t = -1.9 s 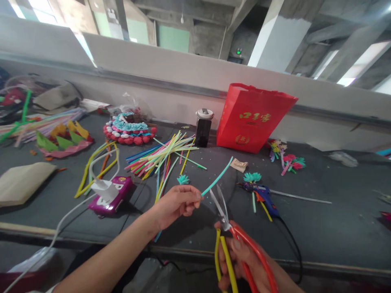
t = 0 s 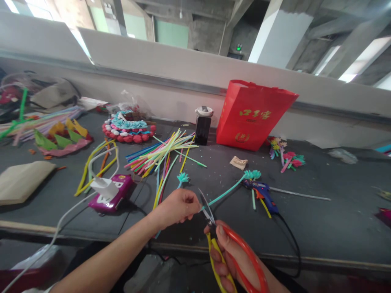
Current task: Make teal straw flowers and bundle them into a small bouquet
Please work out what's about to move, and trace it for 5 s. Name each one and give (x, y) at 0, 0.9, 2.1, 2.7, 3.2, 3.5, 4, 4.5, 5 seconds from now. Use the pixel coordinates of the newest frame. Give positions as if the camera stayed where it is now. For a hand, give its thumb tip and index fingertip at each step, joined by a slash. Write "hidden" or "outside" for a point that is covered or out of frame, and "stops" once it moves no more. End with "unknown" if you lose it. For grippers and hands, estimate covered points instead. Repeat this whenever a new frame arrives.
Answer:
red and yellow handled scissors: (216, 233) (225, 218) (210, 206) (212, 206) (221, 202) (229, 196) (230, 195) (213, 207) (212, 207)
short teal straw piece: hidden (200, 183) hidden hidden (201, 183) (211, 195) (213, 200) (201, 184) (200, 182)
left hand: (204, 207)/(197, 212) (201, 186)/(198, 187) (200, 185)/(197, 189) (200, 186)/(197, 188) (202, 188)/(200, 189) (211, 199)/(208, 203) (215, 205)/(213, 206) (204, 190)/(202, 192) (204, 191)/(202, 192)
right hand: (217, 224)/(207, 232) (215, 221)/(216, 205) (201, 214)/(210, 192) (202, 212)/(211, 191) (209, 205)/(216, 190) (216, 198)/(222, 181) (217, 197)/(222, 183) (204, 211)/(212, 190) (202, 211)/(210, 193)

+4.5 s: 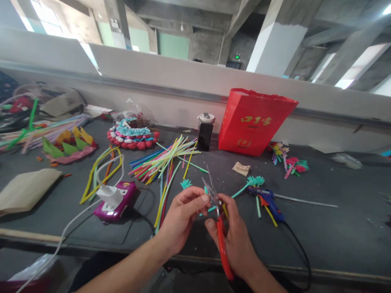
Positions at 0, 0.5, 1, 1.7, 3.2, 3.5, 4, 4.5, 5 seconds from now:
red and yellow handled scissors: (219, 215) (218, 215) (217, 215) (223, 214) (217, 220) (215, 220) (217, 224) (239, 210) (241, 210)
short teal straw piece: (206, 191) (205, 190) (204, 189) (206, 192) (205, 191) (206, 192) (211, 199) (216, 205) (219, 211)
left hand: (210, 198)/(207, 199) (210, 199)/(208, 200) (208, 198)/(205, 199) (210, 199)/(207, 202) (207, 195)/(205, 202) (209, 198)/(207, 203) (209, 197)/(207, 203) (217, 212)/(214, 215) (224, 219)/(219, 220)
right hand: (210, 219)/(217, 197) (208, 220)/(215, 200) (207, 221)/(213, 200) (211, 216)/(216, 202) (207, 224)/(212, 203) (206, 225)/(210, 205) (207, 225)/(208, 210) (223, 209)/(228, 194) (225, 209)/(229, 195)

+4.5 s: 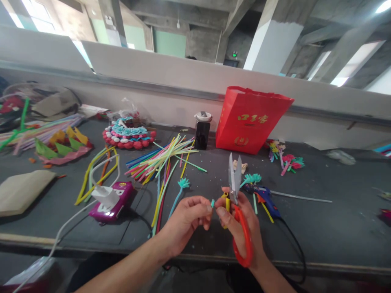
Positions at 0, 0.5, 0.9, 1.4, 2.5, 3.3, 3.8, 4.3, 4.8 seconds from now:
red and yellow handled scissors: (236, 208) (237, 207) (239, 209) (216, 219) (216, 220) (216, 223) (217, 223) (231, 209) (235, 207)
short teal straw piece: (213, 203) (215, 210) (218, 214) (204, 191) (203, 195) (204, 196) (205, 196) (211, 204) (214, 209)
left hand: (213, 210)/(210, 213) (221, 217)/(216, 218) (216, 219)/(214, 222) (207, 197)/(205, 202) (205, 198)/(203, 202) (206, 201)/(204, 204) (207, 201)/(205, 204) (209, 209)/(207, 214) (214, 213)/(215, 218)
right hand: (220, 207)/(225, 192) (221, 207)/(226, 193) (223, 205)/(229, 193) (211, 222)/(210, 203) (208, 221)/(208, 206) (207, 224)/(206, 212) (207, 223)/(206, 215) (216, 210)/(220, 196) (219, 206)/(222, 193)

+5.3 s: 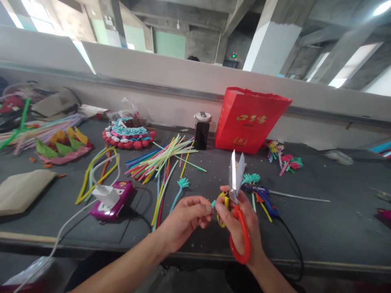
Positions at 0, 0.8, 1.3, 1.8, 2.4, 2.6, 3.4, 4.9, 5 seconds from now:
red and yellow handled scissors: (236, 205) (207, 210) (207, 210) (208, 210) stops
short teal straw piece: (213, 204) hidden hidden hidden hidden hidden (197, 187) stops
left hand: (213, 208)/(211, 212) (197, 190)/(196, 195) (196, 189)/(197, 192) (195, 189)/(194, 192) (195, 189)/(195, 191) (196, 190)/(195, 191) (197, 191)/(196, 194) stops
right hand: (219, 205)/(222, 192) (208, 213)/(207, 196) (210, 213)/(206, 196) (207, 211)/(206, 195) (211, 214)/(205, 197) (209, 212)/(206, 196) (204, 208)/(204, 198) (208, 211)/(207, 192) (209, 211)/(206, 193)

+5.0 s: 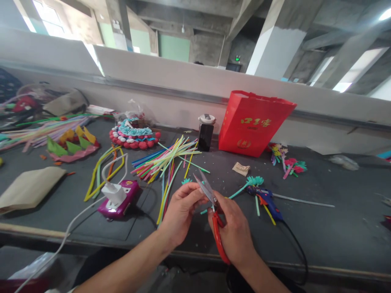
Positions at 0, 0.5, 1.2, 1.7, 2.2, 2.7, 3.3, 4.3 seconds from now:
red and yellow handled scissors: (215, 212) (217, 212) (218, 213) (216, 213) (216, 216) (218, 213) (215, 215) (232, 207)
short teal straw piece: (203, 185) hidden hidden hidden hidden (205, 199) hidden (191, 195)
left hand: (205, 190)/(202, 191) (205, 190)/(203, 191) (205, 190)/(204, 191) (205, 190)/(204, 191) (207, 193)/(205, 194) (212, 199)/(210, 200) (202, 189)/(204, 195) (203, 194)/(201, 201)
right hand: (213, 211)/(211, 193) (214, 211)/(211, 195) (215, 212)/(211, 196) (214, 212)/(210, 197) (213, 213)/(209, 197) (215, 211)/(210, 197) (213, 212)/(209, 195) (231, 211)/(229, 197)

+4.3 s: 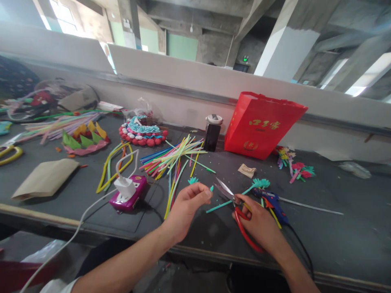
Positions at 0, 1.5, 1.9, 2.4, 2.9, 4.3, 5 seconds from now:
short teal straw piece: (212, 189) (228, 195) (216, 215) (221, 211) stops
teal straw flower with blue stem: (193, 181) hidden (194, 181) (200, 172) (204, 169) (206, 172) (201, 169)
blue hot glue gun: (271, 199) (271, 199) (271, 199) (276, 197) (280, 191) (260, 185) (259, 192)
left hand: (212, 192)/(210, 198) (204, 184)/(200, 188) (193, 189)/(190, 194) (201, 176)/(199, 182) (206, 179)/(208, 183) (209, 181)/(211, 186) (204, 180)/(208, 183)
right hand: (236, 211)/(234, 197) (233, 192)/(232, 195) (218, 213)/(219, 217) (273, 199)/(277, 200) (273, 195)/(276, 198) (251, 195)/(249, 194) unknown

